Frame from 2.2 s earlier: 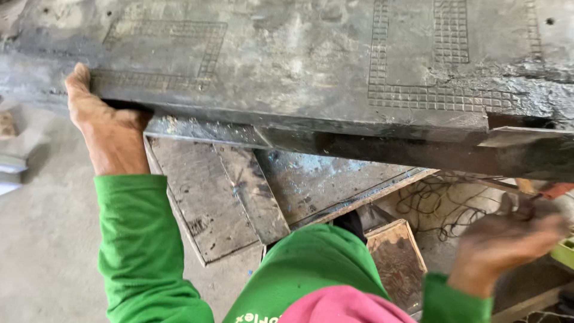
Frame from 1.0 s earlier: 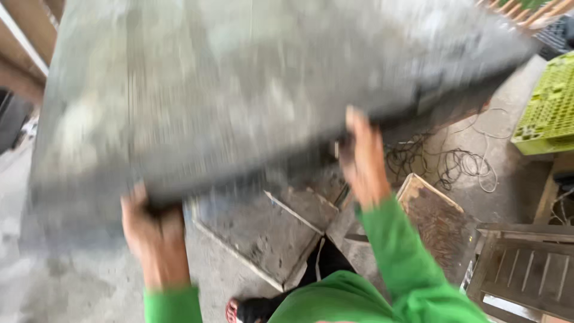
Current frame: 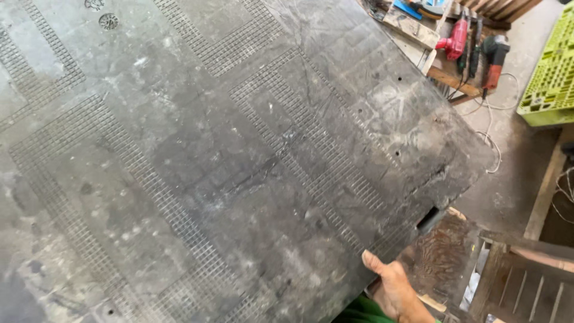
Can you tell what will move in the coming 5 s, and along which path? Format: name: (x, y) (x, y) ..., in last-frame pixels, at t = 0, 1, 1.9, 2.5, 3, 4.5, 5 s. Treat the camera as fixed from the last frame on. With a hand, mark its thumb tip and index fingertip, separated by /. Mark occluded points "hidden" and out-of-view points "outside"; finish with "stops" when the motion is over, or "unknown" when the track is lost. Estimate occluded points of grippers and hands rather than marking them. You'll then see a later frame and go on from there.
large dark grey plastic pallet: (197, 135) (219, 294) (294, 225) (319, 214) (318, 221) (290, 229) (246, 250)
right hand: (369, 253)/(360, 250) (365, 264)/(360, 252) (492, 141)/(493, 138) (479, 125)/(469, 126) (476, 130)/(468, 126) (394, 188)/(380, 173) (371, 175)/(360, 159)

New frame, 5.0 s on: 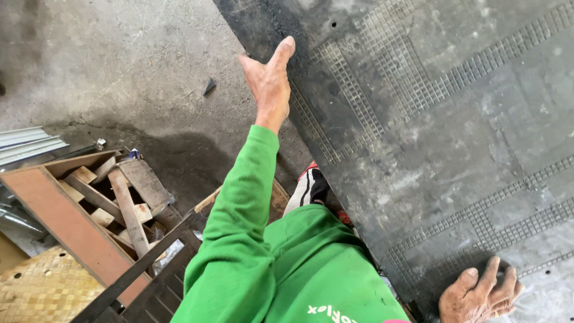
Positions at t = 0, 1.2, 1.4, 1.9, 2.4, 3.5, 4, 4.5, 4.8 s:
large dark grey plastic pallet: (439, 135) (435, 89) (439, 87) (439, 97) (440, 101) (442, 103) (439, 174) (406, 215) (406, 215)
left hand: (290, 40)/(252, 45) (264, 36)/(248, 46) (263, 36)/(246, 48) (270, 35)/(244, 48) (291, 37)/(251, 42) (285, 32)/(248, 36) (278, 32)/(252, 25) unknown
right hand: (471, 273)/(490, 265) (370, 180)/(381, 158) (369, 179)/(381, 158) unknown

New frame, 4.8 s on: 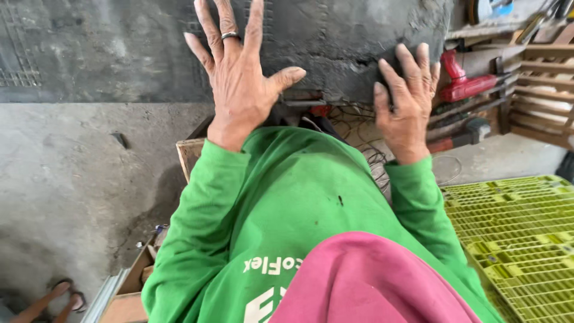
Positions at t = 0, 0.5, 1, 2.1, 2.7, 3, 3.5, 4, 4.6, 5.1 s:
large green-handled soldering iron: (468, 111) (468, 111) (468, 111) (468, 111) (468, 111) (471, 114) (469, 151) (452, 148) (482, 172) outside
red heat gun: (464, 85) (464, 85) (464, 85) (464, 85) (464, 85) (464, 85) (464, 85) (457, 104) (448, 128) (573, 16)
left hand: (291, 77)/(248, 16) (331, 78)/(313, 40) (386, 95)/(377, 62) (480, 114)/(486, 94) (465, 99)/(470, 93) (468, 108)/(483, 95) (449, 91)/(479, 79) unknown
right hand: (382, 84)/(386, 63) (388, 113)/(388, 93) (392, 108)/(390, 88) (432, 136)/(431, 128) (454, 114)/(458, 118) (448, 106)/(450, 111) (444, 160)/(441, 160) (429, 164)/(429, 162) (451, 182)/(451, 180) (538, 188)/(547, 182)

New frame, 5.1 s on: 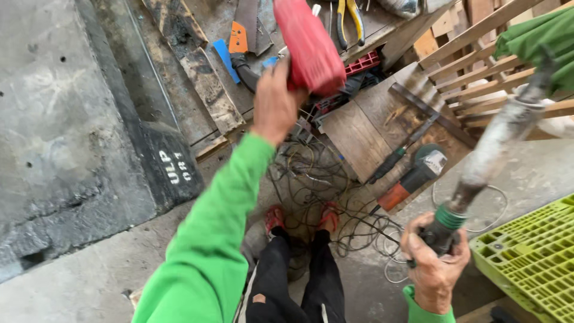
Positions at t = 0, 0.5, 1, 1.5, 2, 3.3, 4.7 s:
large green-handled soldering iron: (483, 166) (410, 181) (373, 173) (246, 208) (201, 207) (169, 200) (165, 192)
red heat gun: (308, 47) (309, 20) (286, 5) stops
left hand: (303, 86)/(290, 54) (295, 32)/(280, 12) (207, 260)/(199, 248) outside outside outside outside
right hand: (414, 238)/(426, 223) (390, 246)/(394, 233) (330, 268)/(336, 240) (195, 278)/(189, 233) (112, 259)/(124, 221) (50, 244)/(79, 212) (38, 250)/(73, 217)

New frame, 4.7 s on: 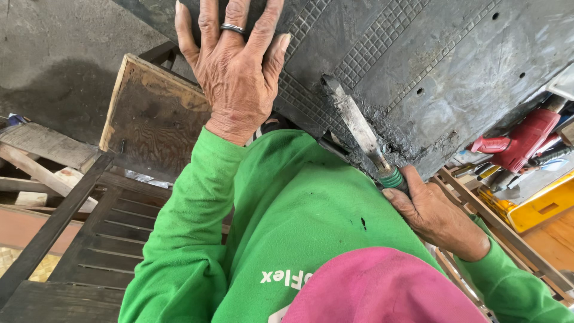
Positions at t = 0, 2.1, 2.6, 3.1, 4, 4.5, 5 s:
large green-handled soldering iron: (366, 139) (379, 137) (382, 136) (378, 135) (375, 133) (373, 134) (366, 131)
left hand: (289, 34)/outside (305, 78)/(288, 1) (308, 77)/outside (302, 40)/outside (307, 41)/outside (304, 42)/outside (313, 45)/outside
right hand: (386, 191)/(402, 179) (410, 187)/(415, 179) (412, 187)/(430, 172) (408, 186)/(427, 172) (407, 183)/(425, 172) (402, 182)/(422, 173) (395, 181)/(408, 171)

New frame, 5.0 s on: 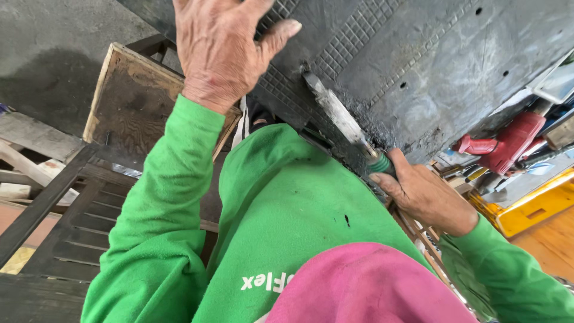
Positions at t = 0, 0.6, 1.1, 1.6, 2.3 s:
large green-handled soldering iron: (350, 126) (357, 137) (351, 135) (351, 135) (357, 124)
right hand: (376, 177)/(391, 167) (385, 186)/(385, 169) (375, 191)/(392, 181) (375, 189)/(394, 181) (385, 173)/(399, 167)

